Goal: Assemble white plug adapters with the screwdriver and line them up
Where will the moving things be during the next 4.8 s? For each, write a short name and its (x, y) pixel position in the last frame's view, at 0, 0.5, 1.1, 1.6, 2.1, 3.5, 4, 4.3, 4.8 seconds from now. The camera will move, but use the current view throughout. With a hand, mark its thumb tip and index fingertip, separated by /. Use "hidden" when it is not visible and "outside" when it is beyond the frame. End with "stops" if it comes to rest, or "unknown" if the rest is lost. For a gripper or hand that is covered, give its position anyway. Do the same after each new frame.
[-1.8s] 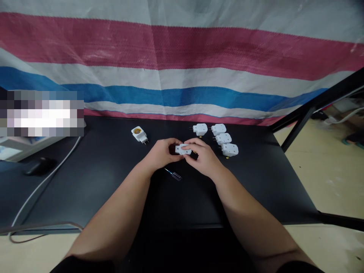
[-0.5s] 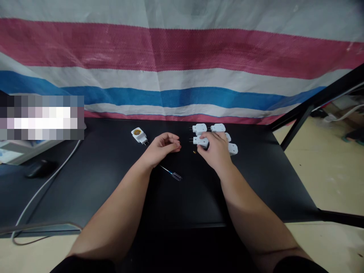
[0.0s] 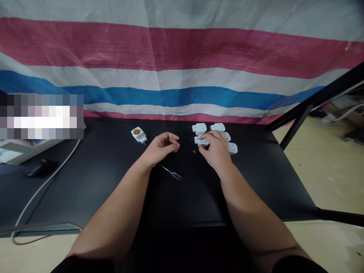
white plug adapter with yellow label: (139, 135) (139, 135) (139, 135) (147, 137) (159, 134) (192, 162) (194, 163) (194, 164) (193, 167)
small screwdriver: (173, 174) (173, 174) (173, 174) (173, 174) (177, 174) (194, 148) (196, 148) (196, 151) (196, 151)
left hand: (180, 145)/(178, 139) (175, 141)/(172, 137) (171, 141)/(172, 139) (153, 139)/(153, 133) (159, 129)/(155, 127) (195, 171)/(198, 159) (195, 173)/(196, 161) (194, 173)/(197, 161) (192, 178)/(198, 164)
right hand: (203, 144)/(199, 140) (197, 159)/(193, 153) (199, 161)/(197, 151) (194, 162)/(191, 153) (182, 175)/(181, 175) (190, 149)/(191, 144) (195, 148)/(194, 142) (195, 145)/(193, 141) (197, 144)/(196, 141)

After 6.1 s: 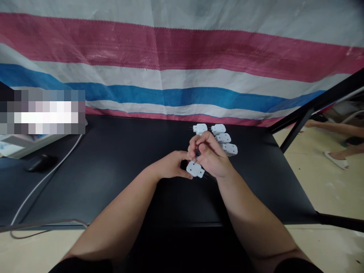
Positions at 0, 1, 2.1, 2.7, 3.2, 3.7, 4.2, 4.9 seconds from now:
white plug adapter with yellow label: (195, 170) (193, 163) (190, 166) stops
small screwdriver: (198, 153) (203, 151) (191, 158) (196, 157) (194, 154) (192, 158) (191, 157) (202, 150)
left hand: (194, 180)/(197, 170) (193, 174)/(198, 161) (193, 172)/(194, 162) (194, 172)/(197, 162) (193, 172)/(195, 162) (193, 173)/(191, 164) stops
right hand: (200, 145)/(199, 146) (219, 133)/(208, 141) (194, 153)/(189, 155) (189, 159)/(196, 154) (189, 157)/(191, 154) (195, 153)/(191, 155) (193, 154)/(187, 158) (199, 149)/(194, 150)

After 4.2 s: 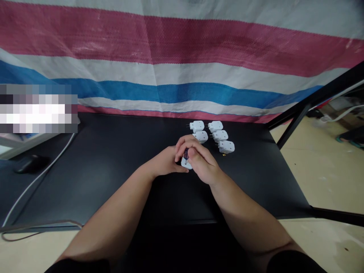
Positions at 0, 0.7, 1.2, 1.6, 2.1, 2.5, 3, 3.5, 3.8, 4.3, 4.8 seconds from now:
white plug adapter with yellow label: (187, 163) (187, 163) (188, 159) (187, 157) (187, 157) (185, 158) (185, 157) (187, 158) (188, 160) (183, 154) (184, 153)
small screwdriver: (186, 155) (197, 148) (205, 143) (205, 140) (200, 144) (196, 148) (195, 147) (196, 146) (198, 145) (204, 139) (196, 143)
left hand: (190, 170)/(188, 162) (190, 170)/(188, 162) (188, 167)/(191, 157) (187, 166)/(191, 155) (187, 166)/(189, 155) (187, 167)/(188, 156) (187, 166)/(189, 156) (187, 166)/(190, 158) (187, 164)/(190, 157) (185, 157)/(187, 150) (187, 164)/(185, 152)
right hand: (188, 152)/(182, 156) (194, 147)/(189, 148) (219, 128)/(207, 134) (216, 128)/(210, 132) (212, 132)/(205, 137) (204, 138)/(198, 143) (202, 140)/(197, 143) (202, 138)/(196, 141) (205, 134)/(199, 139) (212, 129)/(207, 134) (194, 142)/(197, 140)

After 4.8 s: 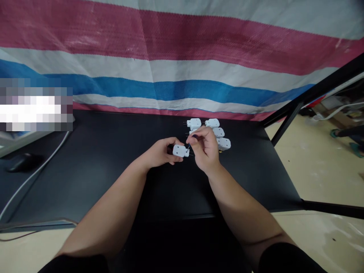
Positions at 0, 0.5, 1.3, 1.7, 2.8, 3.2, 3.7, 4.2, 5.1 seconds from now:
white plug adapter with yellow label: (181, 151) (180, 151) (181, 151) (181, 152) (182, 154) (182, 154) (182, 154) (181, 153) (162, 141)
small screwdriver: (193, 140) (193, 138) (190, 139) (193, 143) (189, 142) (188, 142) (192, 141) (198, 142) (185, 151)
left hand: (184, 161)/(182, 149) (184, 161)/(183, 149) (184, 162)/(183, 150) (184, 162)/(183, 152) (184, 164)/(185, 153) (184, 164)/(184, 154) (184, 164)/(184, 154) (184, 164)/(186, 153) (167, 139)/(165, 139)
right hand: (190, 139)/(193, 137) (194, 135)/(198, 134) (190, 141)/(183, 141) (197, 138)/(196, 141) (199, 132)/(195, 138) (198, 133)/(194, 141) (202, 128)/(189, 138) (206, 124)/(193, 140) (184, 134)/(183, 142)

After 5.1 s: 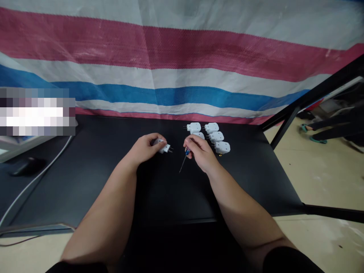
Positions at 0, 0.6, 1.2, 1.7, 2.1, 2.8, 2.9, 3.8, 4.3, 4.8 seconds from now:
white plug adapter with yellow label: (163, 146) (164, 142) (174, 149) (174, 148) (171, 149) (167, 140) (165, 137) (177, 141) (178, 142) (178, 144)
small screwdriver: (185, 155) (162, 167) stops
white plug adapter cover: hidden hidden hidden hidden (179, 147) (180, 144) (179, 147) (176, 157) stops
left hand: (168, 143)/(166, 143) (162, 141)/(164, 132) (178, 156)/(175, 144) (177, 154)/(177, 142) (176, 155)/(176, 146) (171, 146)/(168, 135) (170, 143)/(165, 132) (173, 148)/(171, 139) (174, 149)/(171, 140) (174, 151)/(173, 141)
right hand: (184, 138)/(183, 146) (168, 167)/(171, 160) (175, 156)/(172, 146) (173, 157)/(176, 146) (176, 158)/(177, 146) (179, 153)/(180, 143) (179, 155)/(179, 145) (178, 144)/(181, 137) stops

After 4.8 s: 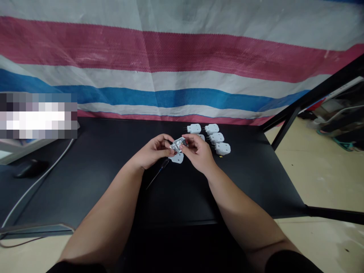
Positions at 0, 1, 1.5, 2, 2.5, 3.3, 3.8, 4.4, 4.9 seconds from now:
white plug adapter with yellow label: (178, 145) (174, 138) (175, 138) (175, 138) (175, 139) (174, 139) (174, 139) (174, 141) (176, 146)
left hand: (175, 152)/(174, 142) (176, 151)/(173, 130) (176, 152)/(174, 132) (177, 152)/(173, 131) (177, 152)/(174, 132) (175, 153)/(174, 131) (176, 153)/(173, 131) (175, 152)/(176, 134) (175, 156)/(180, 136)
right hand: (179, 145)/(181, 137) (174, 149)/(179, 145) (176, 148)/(177, 145) (176, 147)/(178, 145) (176, 147)/(177, 146) (176, 147)/(177, 147) (176, 147)/(178, 147) (173, 150)/(175, 150) (181, 148)/(177, 139)

